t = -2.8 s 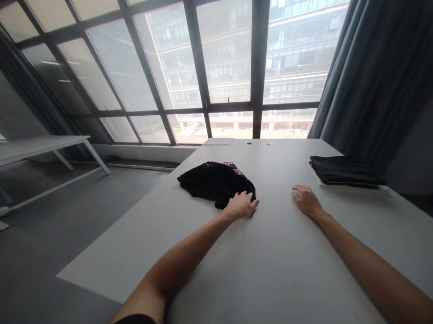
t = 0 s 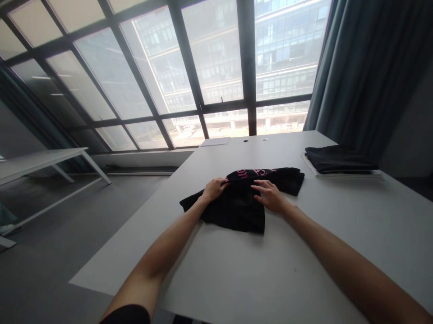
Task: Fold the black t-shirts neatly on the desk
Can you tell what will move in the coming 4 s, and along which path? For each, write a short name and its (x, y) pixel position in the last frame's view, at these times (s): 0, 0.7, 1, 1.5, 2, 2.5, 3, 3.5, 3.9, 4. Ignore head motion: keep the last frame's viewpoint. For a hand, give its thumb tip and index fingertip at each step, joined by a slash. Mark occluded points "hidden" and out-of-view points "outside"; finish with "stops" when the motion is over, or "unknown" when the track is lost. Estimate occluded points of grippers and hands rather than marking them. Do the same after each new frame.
black t-shirt with pink lettering: (240, 193) (236, 194) (236, 195) (229, 193) (232, 192) (232, 192) (240, 185) (237, 189) (246, 188) (250, 194)
left hand: (229, 182)/(230, 181) (237, 174)/(236, 174) (243, 179)/(242, 180) (233, 165)/(233, 169) (254, 153)/(257, 158) (247, 171)/(252, 170) (197, 195)/(197, 190) (194, 203)/(194, 190) (197, 201)/(200, 189) (203, 210)/(212, 195)
right hand: (256, 196)/(251, 188) (276, 179)/(277, 173) (275, 183)/(278, 176) (265, 166)/(262, 159) (260, 161)/(258, 165) (252, 200)/(256, 193) (288, 191)/(286, 191) (279, 203)/(278, 200) (316, 201)/(314, 201) (321, 209)/(320, 210)

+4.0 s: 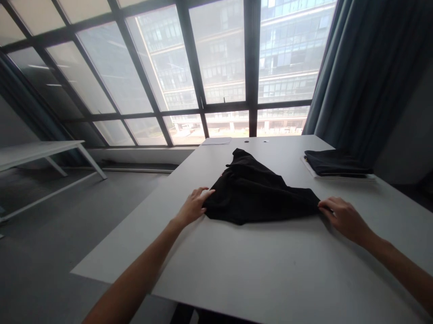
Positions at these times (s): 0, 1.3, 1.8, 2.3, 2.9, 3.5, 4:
black t-shirt with pink lettering: (252, 192) (254, 193) (271, 191) (279, 190) (281, 193) (283, 193) (284, 185)
left hand: (206, 206)/(215, 192) (215, 171)/(214, 180) (265, 170)/(269, 176) (242, 169)/(241, 168) (250, 167)/(246, 164) (246, 172)/(246, 170) unknown
right hand: (319, 208)/(318, 209) (256, 191)/(255, 195) (273, 168)/(274, 169) (316, 159)/(315, 157) (308, 157)/(306, 154) (313, 163)/(311, 159) (335, 142)/(334, 140)

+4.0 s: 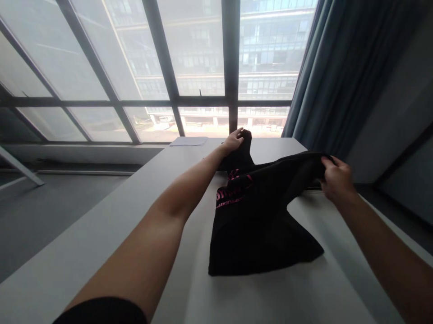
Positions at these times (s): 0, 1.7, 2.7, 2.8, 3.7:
black t-shirt with pink lettering: (260, 207) (255, 228) (237, 234) (237, 231) (236, 246)
right hand: (318, 158)/(318, 155) (332, 199)/(331, 197) (288, 273)/(281, 265) (281, 266)/(275, 263) (279, 214)/(274, 204)

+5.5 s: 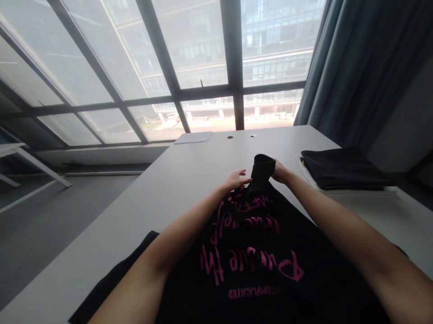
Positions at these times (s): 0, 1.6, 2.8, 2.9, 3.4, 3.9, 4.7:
black t-shirt with pink lettering: (257, 252) (251, 245) (246, 241) (249, 243) (246, 259) (245, 273) (251, 296)
left hand: (255, 181)/(249, 169) (202, 170)/(198, 169) (206, 205)/(209, 191) (209, 212)/(213, 197) outside outside outside
right hand: (258, 165)/(258, 164) (276, 159)/(278, 159) (349, 217)/(342, 211) (361, 228)/(359, 221) (399, 227)/(404, 228) outside outside

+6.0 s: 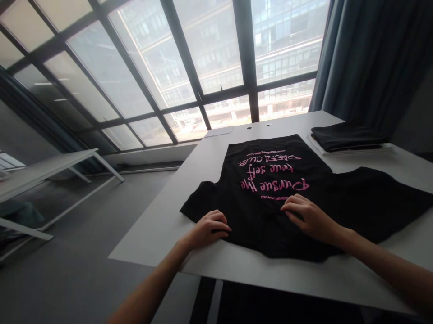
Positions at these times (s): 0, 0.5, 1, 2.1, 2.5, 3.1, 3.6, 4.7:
black t-shirt with pink lettering: (276, 191) (275, 189) (275, 188) (275, 189) (275, 189) (274, 188) (271, 189) (263, 188)
left hand: (230, 238)/(232, 233) (219, 229)/(224, 228) (195, 192)/(190, 199) (187, 208)/(185, 202) (174, 206)/(179, 202) (213, 196)/(215, 187) (227, 192)/(227, 181) (273, 203)/(280, 191)
right hand: (287, 214)/(281, 214) (283, 251)/(273, 253) (284, 235)/(271, 226) (243, 251)/(234, 240) (223, 240)/(219, 241) (209, 256)/(204, 231) (237, 208)/(232, 197) (410, 157)/(386, 155)

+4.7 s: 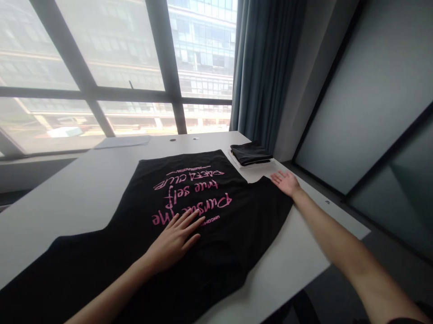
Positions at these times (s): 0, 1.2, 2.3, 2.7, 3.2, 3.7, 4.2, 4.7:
left hand: (199, 236)/(206, 218) (188, 307)/(204, 271) (163, 271)/(180, 255) (178, 232)/(183, 214) (171, 226)/(173, 210) (140, 223)/(133, 211) (151, 230)/(145, 215) (153, 228)/(148, 211)
right hand: (283, 171)/(274, 170) (253, 249)/(248, 242) (243, 235)/(234, 241) (249, 177)/(245, 177) (242, 179)/(238, 177) (242, 179)/(235, 179) stops

